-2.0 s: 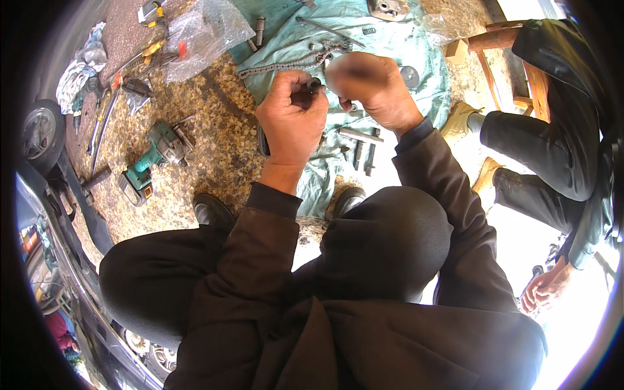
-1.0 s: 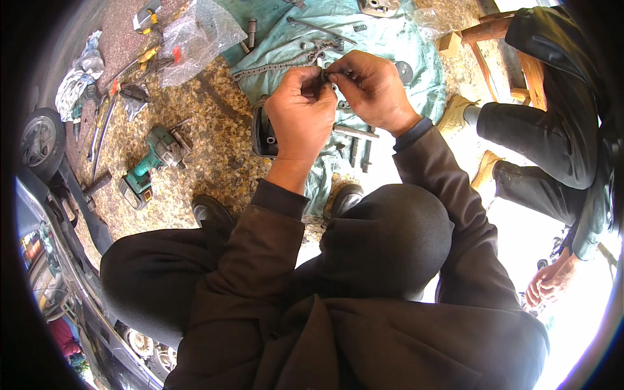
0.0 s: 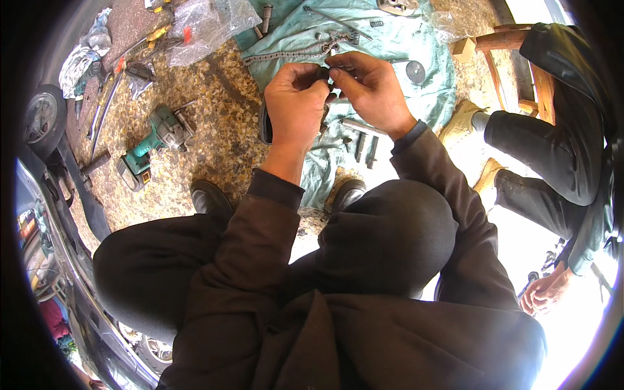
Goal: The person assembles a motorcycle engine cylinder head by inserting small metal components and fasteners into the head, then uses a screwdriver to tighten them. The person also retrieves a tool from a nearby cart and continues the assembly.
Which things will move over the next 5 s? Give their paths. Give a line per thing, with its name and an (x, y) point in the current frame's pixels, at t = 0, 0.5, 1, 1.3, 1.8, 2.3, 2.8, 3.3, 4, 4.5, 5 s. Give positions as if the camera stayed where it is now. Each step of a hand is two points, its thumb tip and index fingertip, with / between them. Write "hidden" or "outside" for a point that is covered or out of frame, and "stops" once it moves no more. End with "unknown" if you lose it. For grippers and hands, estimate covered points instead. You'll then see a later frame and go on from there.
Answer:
motorcycle cylinder head: (267, 121) (267, 121) (267, 121) (267, 121) (267, 121) (235, 110) (249, 117) (258, 115) (277, 113) (283, 113) (284, 113)
metal tube tool: (363, 128) (363, 128) (363, 128) (363, 128) (352, 113) (281, 96) (275, 102) (277, 104) (285, 103) (288, 103) (292, 104)
round dark valve spring retainer: (325, 74) (276, 102) hidden hidden hidden hidden hidden hidden hidden hidden hidden
left hand: (325, 78)/(322, 70) (279, 99)/(277, 97) (289, 101)/(284, 98) (283, 100)/(278, 99) (241, 114)/(239, 126) (258, 123)/(283, 130) (263, 115)/(293, 127) (268, 117)/(291, 120) (276, 121)/(298, 123) stops
right hand: (334, 73)/(327, 65) (324, 69)/(319, 66) (326, 88)/(322, 85) (348, 103)/(348, 98) (363, 123)/(367, 115) (326, 105)/(326, 98) (319, 104)/(316, 96) (318, 105)/(317, 98) (321, 110)/(320, 105) (317, 114)/(318, 108) (318, 115)/(319, 108)

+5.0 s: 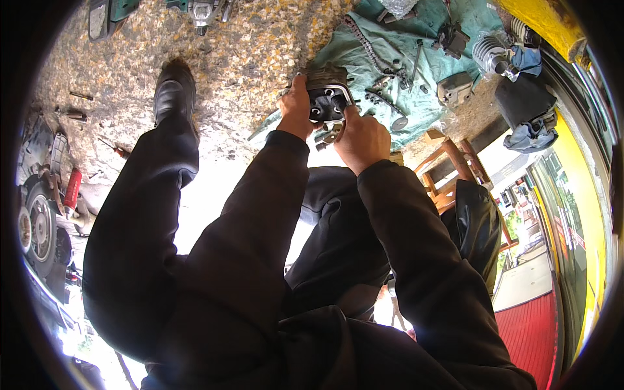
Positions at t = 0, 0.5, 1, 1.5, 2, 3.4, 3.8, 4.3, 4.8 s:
motorcycle cylinder head: (327, 97) (329, 97) (327, 97) (322, 97) (319, 97) (324, 108) (315, 109) (319, 96) (312, 88)
metal tube tool: (341, 103) (346, 106) (351, 116) (337, 149) (333, 120) (371, 145) stops
left hand: (303, 75)/(311, 85) (303, 73)/(309, 83) (302, 73)/(310, 83) (308, 76)/(282, 67) (318, 99)/(342, 77) (300, 87)/(308, 77) (289, 87)/(296, 79) (293, 75)/(301, 69) (283, 68)/(283, 76)
right hand: (346, 127)/(349, 119) (354, 125)/(353, 117) (355, 127)/(357, 119) (338, 158)/(340, 160) (331, 128)/(336, 127) (363, 97)/(348, 99) (349, 100)/(338, 90) (351, 80)/(340, 78) (400, 81)/(405, 74)

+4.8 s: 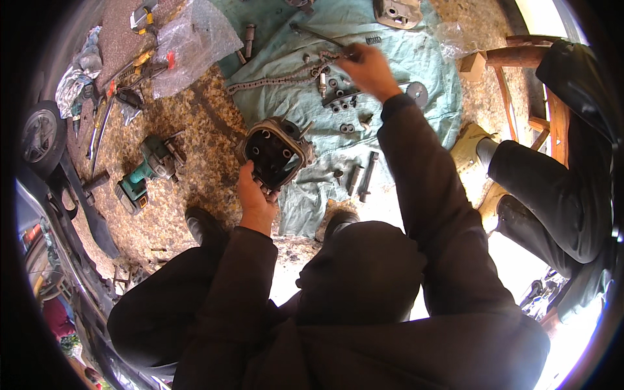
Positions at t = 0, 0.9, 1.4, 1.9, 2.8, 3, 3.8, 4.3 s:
large coiled valve spring: (349, 55) (380, 36) (344, 59) (302, 110) (263, 164) (268, 165) hidden hidden
round dark valve spring retainer: hidden hidden hidden hidden hidden hidden (376, 99) (350, 100)
left hand: (247, 160)/(261, 165) (201, 115)/(200, 112) (340, 38)/(356, 37) (349, 53)/(358, 43) (276, 148)/(271, 138) (282, 147)/(276, 142) (278, 146)/(268, 133) (279, 146)/(267, 133)
right hand: (335, 66)/(339, 57) (359, 39)/(371, 33) (371, 42)/(370, 27) (364, 43)/(371, 35) (275, 165)/(268, 157) (276, 164)/(268, 156) (361, 101)/(364, 99) (354, 103)/(353, 99)

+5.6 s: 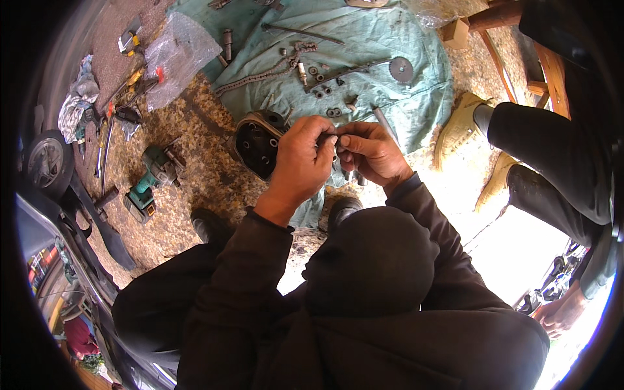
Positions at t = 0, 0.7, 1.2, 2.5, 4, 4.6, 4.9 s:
round dark valve spring retainer: (331, 137) (342, 134) (350, 126) (357, 139) (351, 118) stops
left hand: (330, 137)/(328, 133) (338, 128)/(337, 127) (347, 123)/(346, 124) (351, 139)/(352, 136) (338, 116)/(338, 112) (347, 121)/(346, 116) (343, 120)/(346, 119)
right hand: (342, 137)/(335, 136) (370, 126)/(362, 121) (380, 124)/(373, 122) (362, 107)/(360, 102) (366, 118)/(362, 110) (361, 125)/(362, 118) (354, 129)/(356, 123)

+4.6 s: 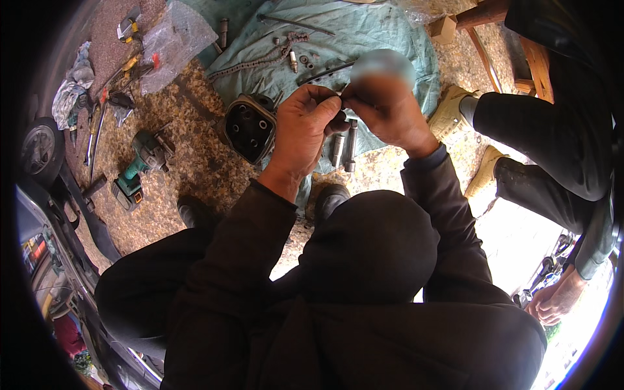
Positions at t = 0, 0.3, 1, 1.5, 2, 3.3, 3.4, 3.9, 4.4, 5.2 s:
motorcycle cylinder head: (251, 128) (251, 128) (251, 128) (251, 128) (251, 128) (225, 129) (233, 127) (243, 126) (242, 126) (245, 122)
metal tube tool: (373, 118) (373, 118) (373, 118) (373, 118) (373, 118) (239, 93) (241, 94) (258, 103) (267, 110) (275, 114)
left hand: (335, 100)/(334, 96) (331, 100)/(334, 99) (242, 112)/(243, 110) (245, 108)/(242, 107) (254, 109)/(249, 109) (225, 124)/(208, 130) (235, 121)/(226, 125) (251, 126)/(238, 123) (255, 128)/(239, 123) (261, 135)/(245, 124)
right hand: (348, 104)/(349, 98) (342, 109)/(344, 104) (298, 111)/(293, 108) (330, 117)/(326, 115) (376, 101)/(376, 101) (260, 89)/(255, 85) (260, 88)/(254, 85) (272, 102)/(271, 95) (277, 110)/(275, 102) (286, 126)/(282, 111)

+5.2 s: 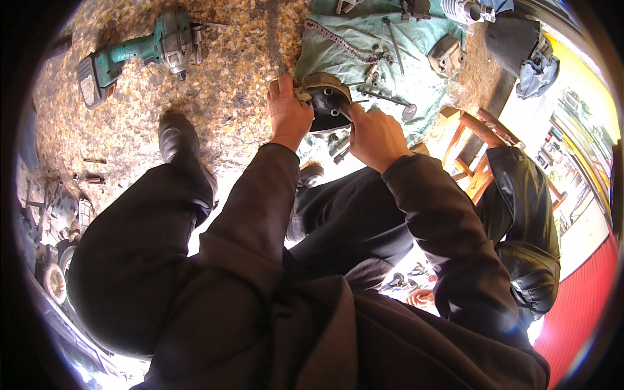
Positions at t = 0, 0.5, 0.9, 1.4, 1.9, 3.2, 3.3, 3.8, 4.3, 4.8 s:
motorcycle cylinder head: (324, 101) (323, 101) (322, 102) (323, 102) (324, 101) (365, 123) (376, 130) (427, 166) (464, 203) (461, 196)
metal tube tool: (345, 111) (338, 104) (338, 106) (341, 107) (357, 113) hidden hidden (428, 193) stops
large coiled valve spring: hidden hidden hidden hidden hidden hidden hidden (437, 144) (473, 168) (468, 163)
round dark valve spring retainer: hidden hidden hidden hidden hidden hidden hidden (389, 158) (420, 186) (418, 176)
left hand: (301, 102)/(295, 83) (296, 103)/(295, 86) (295, 105)/(295, 89) (302, 105)/(295, 85) (299, 98)/(294, 80) (347, 106)/(342, 86) (361, 112)/(358, 84) (415, 124)/(421, 97) (457, 149)/(469, 115) (462, 144)/(470, 108)
right hand: (357, 135)/(358, 119) (352, 129)/(354, 120) (346, 138)/(350, 121) (353, 125)/(355, 118) (369, 128)/(368, 118) (388, 112)/(369, 100) (402, 118)/(378, 102) (457, 151)/(426, 127) (494, 180)/(462, 152) (477, 173)/(455, 152)

